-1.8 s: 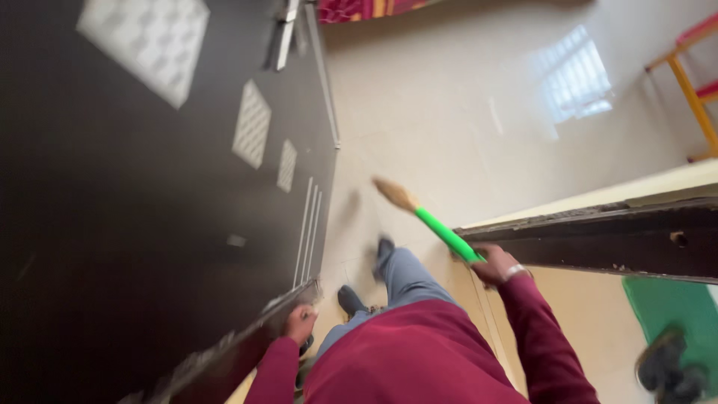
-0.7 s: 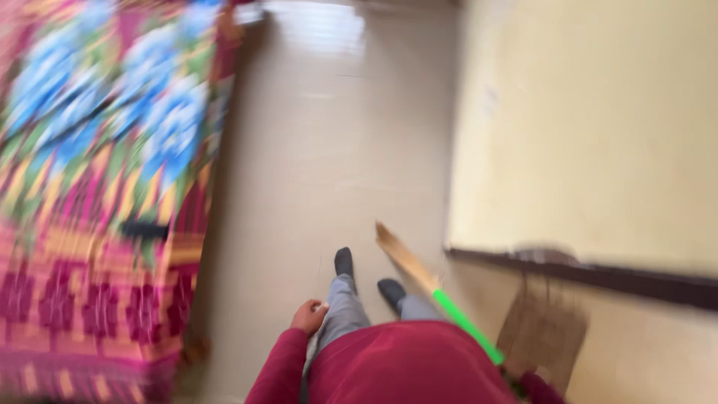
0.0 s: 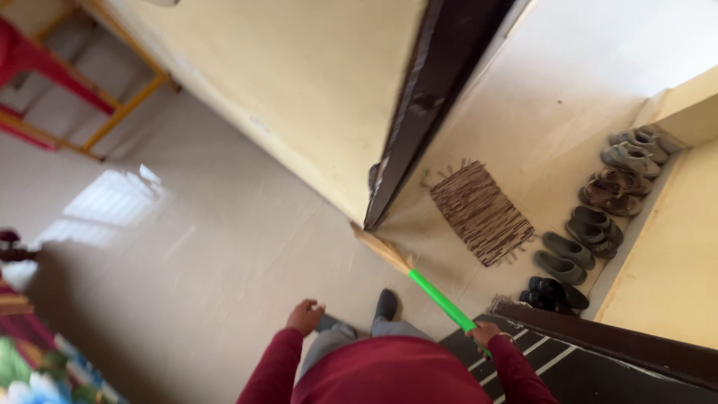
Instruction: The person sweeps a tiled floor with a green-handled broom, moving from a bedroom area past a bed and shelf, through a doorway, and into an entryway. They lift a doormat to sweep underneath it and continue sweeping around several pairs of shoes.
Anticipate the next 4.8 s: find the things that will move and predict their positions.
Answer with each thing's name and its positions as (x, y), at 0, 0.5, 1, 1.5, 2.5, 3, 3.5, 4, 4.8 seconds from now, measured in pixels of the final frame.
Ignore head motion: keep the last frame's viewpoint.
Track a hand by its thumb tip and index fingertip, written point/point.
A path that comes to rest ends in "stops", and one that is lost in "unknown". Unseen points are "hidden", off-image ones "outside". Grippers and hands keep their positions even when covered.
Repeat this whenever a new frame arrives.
green-handled straw broom: (417, 277) (434, 269) (439, 264) (460, 254) (434, 276) (428, 276) (449, 266) (478, 253) (532, 199)
brown striped woven doormat: (481, 213) (481, 213) (481, 213) (481, 213) (481, 213) (490, 210) (508, 179) (513, 142) (443, 158)
left hand: (326, 301)/(316, 298) (344, 297)/(333, 294) (352, 285)/(340, 282) (379, 266)/(368, 261) (444, 196)/(442, 190) (464, 184)/(460, 185) (532, 156)/(526, 154) (523, 116)/(522, 118) (455, 134)/(453, 139)
right hand: (460, 328)/(464, 324) (478, 319)/(477, 317) (484, 311)/(484, 310) (502, 307)/(501, 304) (463, 309)/(470, 311) (454, 300)/(458, 303) unknown

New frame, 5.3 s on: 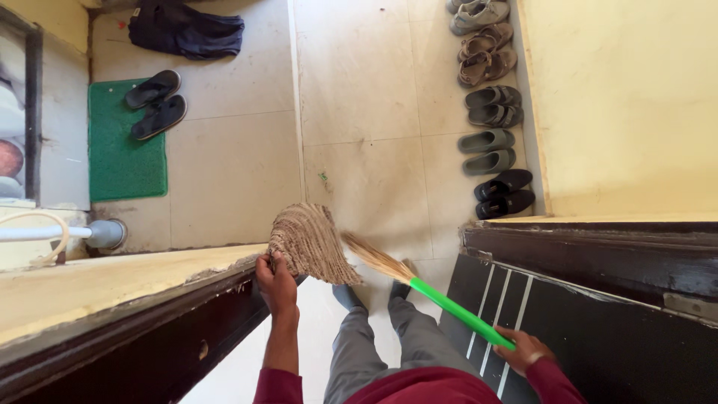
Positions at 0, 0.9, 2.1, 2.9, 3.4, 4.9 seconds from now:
green-handled straw broom: (420, 285) (409, 211) (401, 316) (370, 284) (415, 312) (470, 237)
brown striped woven doormat: (311, 242) (312, 259) (330, 316) (317, 308) (337, 274) (372, 249)
left hand: (278, 252)/(280, 258) (298, 269)/(300, 275) (315, 345)/(314, 341) (318, 339)/(315, 337) (336, 307)/(334, 305) (338, 366)/(324, 361)
right hand: (494, 345)/(496, 325) (459, 295)/(466, 281) (391, 390)/(399, 381) (368, 353)/(372, 346) (397, 381)/(403, 374) (484, 316)/(491, 304)

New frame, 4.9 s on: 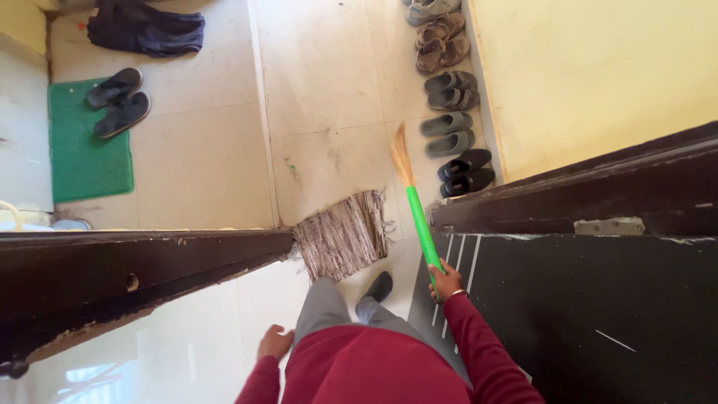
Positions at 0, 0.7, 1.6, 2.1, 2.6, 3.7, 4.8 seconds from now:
green-handled straw broom: (414, 198) (332, 207) (328, 146) (329, 121) (325, 114) (241, 177) (164, 136)
left hand: (295, 328)/(282, 326) (295, 261)/(286, 261) (283, 243)/(277, 249) (300, 231)/(295, 239) (307, 224)/(302, 231) (272, 220)/(267, 228) (259, 218)/(252, 220)
right hand: (430, 269)/(438, 259) (408, 244)/(405, 227) (382, 160)/(384, 150) (399, 146)/(398, 136) (378, 138)/(379, 134) (314, 169)/(313, 164) (214, 154)/(217, 151)

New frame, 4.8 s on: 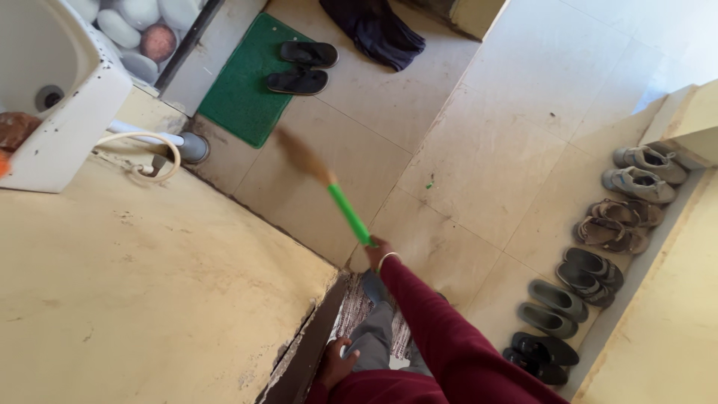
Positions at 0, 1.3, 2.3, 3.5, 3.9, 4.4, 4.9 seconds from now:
green-handled straw broom: (334, 191) (447, 184) (504, 297) (499, 313) (528, 259) (483, 301) (506, 252)
left hand: (360, 348)/(352, 338) (366, 348)/(358, 342) (410, 371)/(395, 360) (412, 386)/(398, 376) (401, 389)/(387, 379) (406, 394)/(392, 385) (398, 398)/(384, 388)
right hand: (363, 241)/(365, 232) (438, 261)/(445, 252) (581, 390)/(582, 376) (570, 392)/(569, 373) (558, 324)/(563, 314) (549, 374)/(543, 360) (536, 302)/(534, 292)

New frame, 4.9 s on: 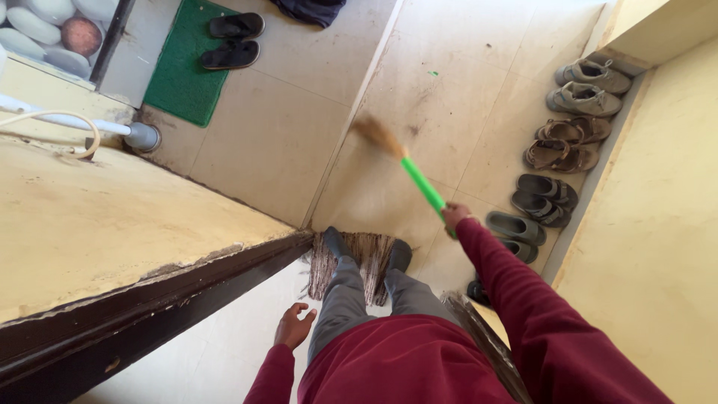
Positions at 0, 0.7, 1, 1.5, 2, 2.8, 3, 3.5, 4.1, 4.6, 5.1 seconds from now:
green-handled straw broom: (408, 165) (435, 226) (447, 185) (439, 185) (449, 293) (499, 213) (506, 177) (541, 185) (490, 200) (450, 216) (463, 236)
left hand: (314, 310)/(306, 306) (326, 289)/(319, 285) (329, 278)/(322, 273) (327, 233)/(322, 229) (320, 203)/(315, 199) (365, 203)/(356, 196) (384, 216)/(373, 210) (409, 261)/(398, 257) (360, 274)/(351, 271) (298, 282)/(292, 279) (324, 266)/(317, 262)
right hand: (440, 206)/(443, 199) (497, 276)/(500, 263) (479, 245)/(488, 235) (447, 288)/(460, 277) (421, 358)/(428, 361) (486, 277)/(488, 276) (514, 256)/(513, 254) (595, 263)/(596, 266) (556, 280)/(567, 277) (488, 312)/(506, 310) (537, 313)/(539, 292)

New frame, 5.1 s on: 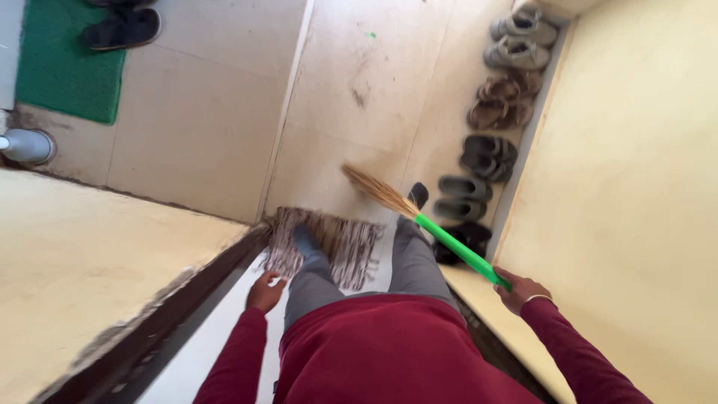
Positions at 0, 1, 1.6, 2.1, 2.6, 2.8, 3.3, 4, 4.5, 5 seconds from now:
green-handled straw broom: (424, 221) (442, 128) (396, 102) (427, 37) (401, 78) (409, 56) (417, 12) (450, 6) (443, 69) (449, 158)
left hand: (289, 276)/(280, 271) (375, 229)/(360, 229) (354, 203)/(341, 204) (371, 223)/(357, 227) (393, 194)/(380, 197) (398, 203)/(383, 206) (406, 213)/(391, 218) (383, 204)/(373, 205) (294, 142)/(285, 146) (292, 125)/(285, 124)
right hand: (498, 288)/(498, 267) (496, 170)/(493, 157) (464, 154)/(461, 140) (468, 80)/(468, 74) (461, 110)/(455, 103) (449, 82)/(445, 77) (458, 78)/(456, 70) (488, 63)/(491, 52) (470, 176)/(482, 168) (426, 214)/(428, 227)

